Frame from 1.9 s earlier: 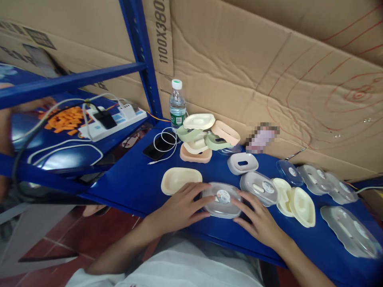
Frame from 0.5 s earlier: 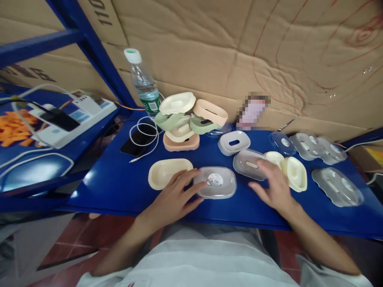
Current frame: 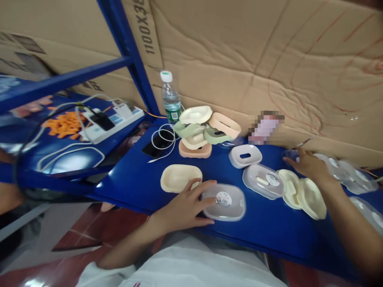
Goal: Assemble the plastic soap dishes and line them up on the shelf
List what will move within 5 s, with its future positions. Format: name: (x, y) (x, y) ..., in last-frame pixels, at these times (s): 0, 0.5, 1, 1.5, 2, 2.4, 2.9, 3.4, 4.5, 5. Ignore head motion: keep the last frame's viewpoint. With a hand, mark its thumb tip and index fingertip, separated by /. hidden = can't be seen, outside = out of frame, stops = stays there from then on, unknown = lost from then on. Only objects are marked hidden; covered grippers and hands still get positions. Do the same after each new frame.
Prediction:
grey soap dish with clear lid: (223, 203) (221, 204) (251, 193) (312, 155) (299, 159) stops
grey soap dish with clear lid: (263, 181) (263, 181) (263, 181) (263, 181) (263, 181) (259, 178) (229, 189) (215, 167) (212, 165) (212, 165)
lavender slotted soap dish tray: (245, 155) (245, 155) (245, 155) (245, 155) (245, 155) (245, 155) (245, 155) (249, 179) (240, 199) (237, 194)
clear lid with sticker: (293, 157) (283, 160) (276, 161) stops
left hand: (211, 221)/(215, 201) (209, 218)/(217, 202) (234, 214)/(240, 174) (225, 192)/(234, 178) (224, 197)/(230, 193) (219, 192)/(222, 187) (220, 206)/(223, 192) (214, 176)/(216, 163) (230, 215)/(234, 213) (228, 208)/(232, 204)
right hand: (284, 157)/(292, 149) (290, 161)/(285, 148) (257, 220)/(254, 185) (310, 165)/(315, 149) (300, 170)/(306, 153) (260, 197)/(257, 175) (267, 178)/(263, 159) (249, 195)/(241, 185) (269, 184)/(260, 169) (248, 219)/(241, 185)

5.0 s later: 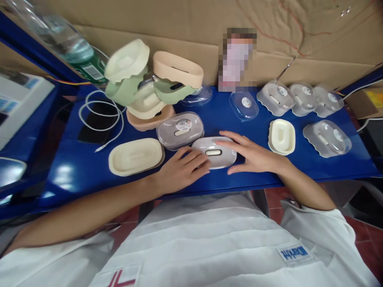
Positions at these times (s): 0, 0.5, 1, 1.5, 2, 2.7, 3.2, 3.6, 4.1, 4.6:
right hand: (227, 172)/(215, 143) (228, 168)/(218, 135) (223, 167)/(212, 155) (222, 165)/(208, 156) (221, 164)/(209, 156) (221, 165)/(209, 158) (221, 166)/(209, 159) (221, 166)/(210, 159) (220, 166)/(208, 159) (235, 130)/(230, 118)

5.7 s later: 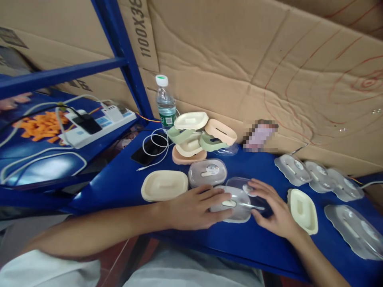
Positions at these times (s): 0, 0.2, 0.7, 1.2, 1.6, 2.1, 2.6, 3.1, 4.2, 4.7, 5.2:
grey soap dish with clear lid: (207, 173) (207, 173) (207, 173) (207, 173) (207, 173) (212, 173) (218, 181) (220, 184) stops
lavender slotted soap dish tray: (229, 204) (231, 204) (234, 205) (233, 204) (243, 197) (267, 175) (274, 169) (278, 170) stops
clear lid with sticker: (245, 195) (236, 198) (233, 202) (232, 201) (242, 194) (266, 173) (273, 167) (277, 168) stops
left hand: (215, 216)/(230, 210) (217, 214)/(231, 206) (218, 217)/(226, 203) (219, 218)/(226, 200) (217, 209)/(232, 198) (213, 186)/(219, 171) (216, 199)/(224, 186) stops
right hand: (252, 207)/(250, 194) (244, 215)/(240, 202) (241, 220)/(235, 208) (235, 222)/(229, 203) (241, 215)/(235, 194) (257, 185)/(265, 168) (266, 180)/(277, 165) (274, 181)/(279, 170) (278, 181)/(283, 167) (279, 180)/(287, 168) (278, 181)/(283, 167)

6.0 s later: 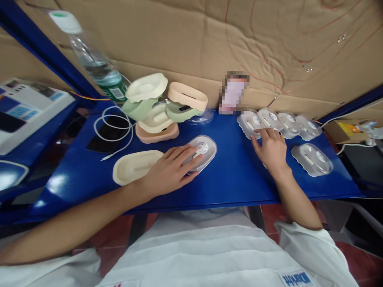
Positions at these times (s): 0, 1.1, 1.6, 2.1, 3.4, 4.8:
grey soap dish with clear lid: (199, 154) (195, 141) stops
cream soap dish base: hidden (250, 181) (237, 159) (243, 152) stops
cream soap dish base: (138, 167) (170, 200) (205, 180) (203, 180) hidden hidden
peach slotted soap dish tray: (187, 96) (187, 96) (187, 96) (190, 99) (207, 164) (204, 169)
left hand: (195, 170)/(204, 157) (150, 220)/(170, 207) (193, 195)/(200, 190) (190, 108)/(192, 111) (204, 183)/(210, 179) (163, 124)/(162, 117)
right hand: (254, 136)/(256, 131) (255, 191)/(248, 176) (246, 172)/(234, 160) (215, 194)/(207, 183) (233, 166)/(221, 150) (221, 178)/(212, 166)

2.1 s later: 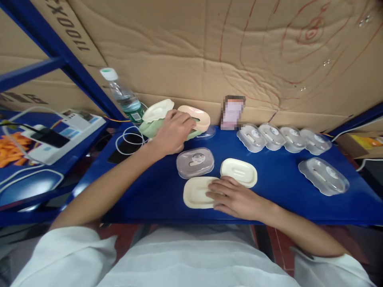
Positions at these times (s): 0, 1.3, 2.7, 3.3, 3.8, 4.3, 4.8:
peach slotted soap dish tray: (194, 118) (208, 176) (205, 182) stops
clear lid with sticker: (206, 132) hidden hidden hidden hidden (187, 136) (201, 180)
cream soap dish base: (158, 110) (158, 110) (158, 110) (160, 114) (157, 115) (173, 121) (173, 121)
left hand: (192, 126)/(195, 128) (203, 196)/(210, 191) (170, 140)/(170, 134) (186, 124)/(185, 124) (188, 133)/(189, 130) (193, 140)/(195, 126) (208, 206)/(218, 196)
right hand: (215, 208)/(207, 196) (232, 179)/(220, 163) (221, 192)/(213, 179) (220, 192)/(213, 179) (220, 192)/(212, 178) (219, 194)/(211, 175) (219, 190)/(209, 173)

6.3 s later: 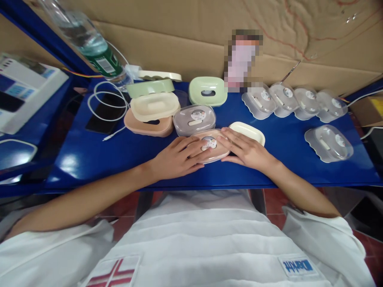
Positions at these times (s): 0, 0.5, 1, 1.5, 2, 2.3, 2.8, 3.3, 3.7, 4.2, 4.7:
grey soap dish with clear lid: (194, 120) (194, 120) (194, 120) (194, 120) (202, 121) stops
cream soap dish base: (247, 134) (247, 134) (247, 134) (234, 137) (218, 148) (218, 150) (213, 152) (208, 154) (209, 154) (209, 156) (205, 158)
peach slotted soap dish tray: (207, 147) (242, 119) (275, 90) stops
clear lid with sticker: (208, 144) (244, 114) (278, 86) stops
clear lid with sticker: (181, 98) (181, 98) (181, 98) (181, 98) (181, 98) (181, 98) (179, 97) (180, 99) (172, 96) (198, 96) (249, 144)
peach slotted soap dish tray: (148, 123) (148, 123) (148, 123) (148, 123) (148, 123) (148, 123) (148, 123) (148, 123) (148, 123) (148, 123) (145, 135)
left hand: (200, 165)/(211, 153) (195, 160)/(204, 154) (195, 153)/(204, 148) (189, 135)/(192, 120) (196, 148)/(205, 132) (203, 172)/(211, 162) (200, 170)/(201, 165) (196, 171)/(193, 165) (195, 169)/(193, 165) (195, 172)/(190, 169) (132, 148)/(141, 143)
right hand: (223, 160)/(216, 137) (250, 137)/(252, 111) (271, 106)/(297, 79) (227, 153)/(220, 142) (223, 161)/(212, 149) (228, 126)/(218, 119) (178, 113)/(181, 96) (180, 114)/(180, 99) (179, 104)/(179, 95) (213, 109)/(202, 83) (258, 160)/(262, 145)

